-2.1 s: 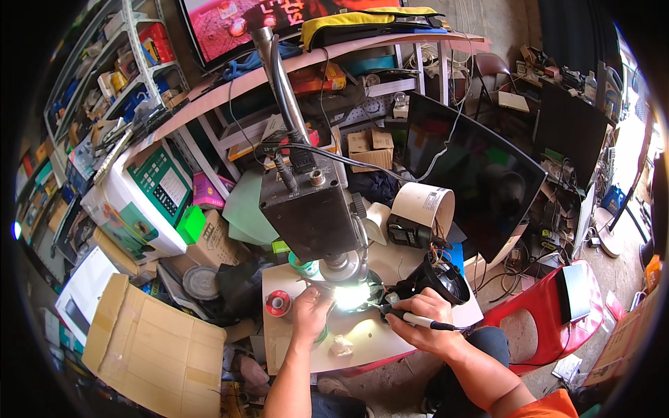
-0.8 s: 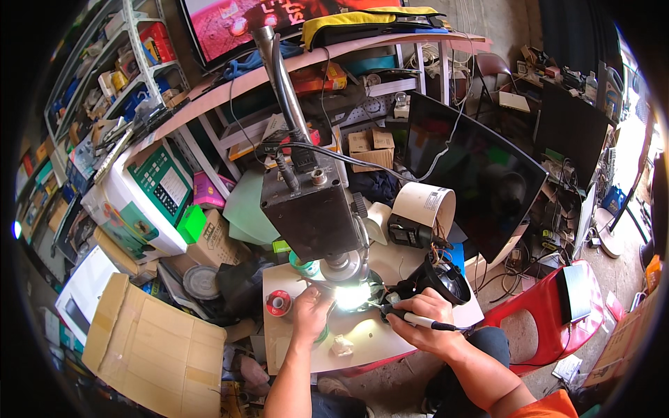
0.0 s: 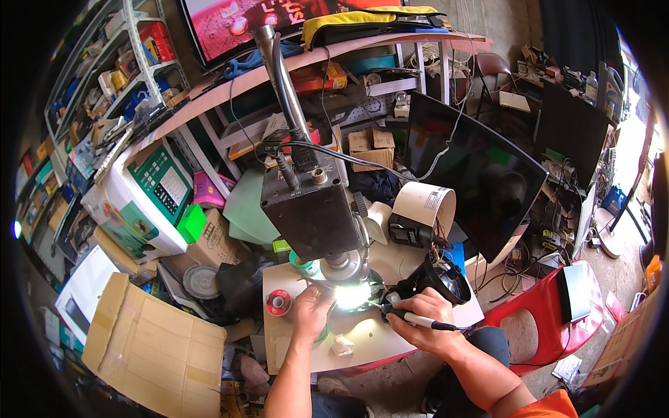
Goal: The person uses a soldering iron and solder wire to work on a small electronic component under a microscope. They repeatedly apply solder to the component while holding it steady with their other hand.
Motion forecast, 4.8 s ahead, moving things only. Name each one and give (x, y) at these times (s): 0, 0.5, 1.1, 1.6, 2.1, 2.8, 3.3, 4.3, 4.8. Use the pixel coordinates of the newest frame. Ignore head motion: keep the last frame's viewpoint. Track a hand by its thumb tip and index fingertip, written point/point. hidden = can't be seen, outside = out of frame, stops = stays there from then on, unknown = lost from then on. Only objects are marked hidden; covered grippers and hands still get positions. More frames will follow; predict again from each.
white and black soldering iron: (411, 318) (411, 318) (415, 316) (420, 315) (425, 318) (417, 319) (414, 320) stops
right hand: (393, 319)/(398, 313) (393, 318)/(399, 311) (395, 316)/(403, 313) (398, 315)/(406, 307) (405, 317)/(411, 307) (400, 319)/(402, 316) stops

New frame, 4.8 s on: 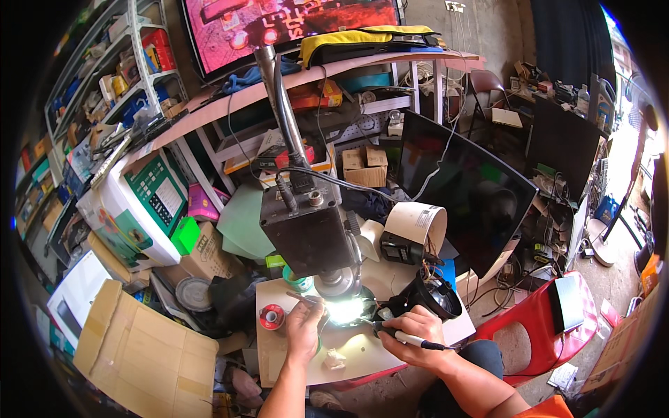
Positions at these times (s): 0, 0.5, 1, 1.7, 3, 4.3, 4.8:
white and black soldering iron: (401, 335) (401, 336) (401, 336) (401, 336) (403, 336) (414, 326) (412, 326)
right hand: (385, 335)/(389, 331) (386, 335)/(387, 331) (385, 335)/(388, 330) (384, 335)/(389, 331) (386, 334)/(391, 329) (395, 328)/(404, 319) (395, 327)/(401, 319)

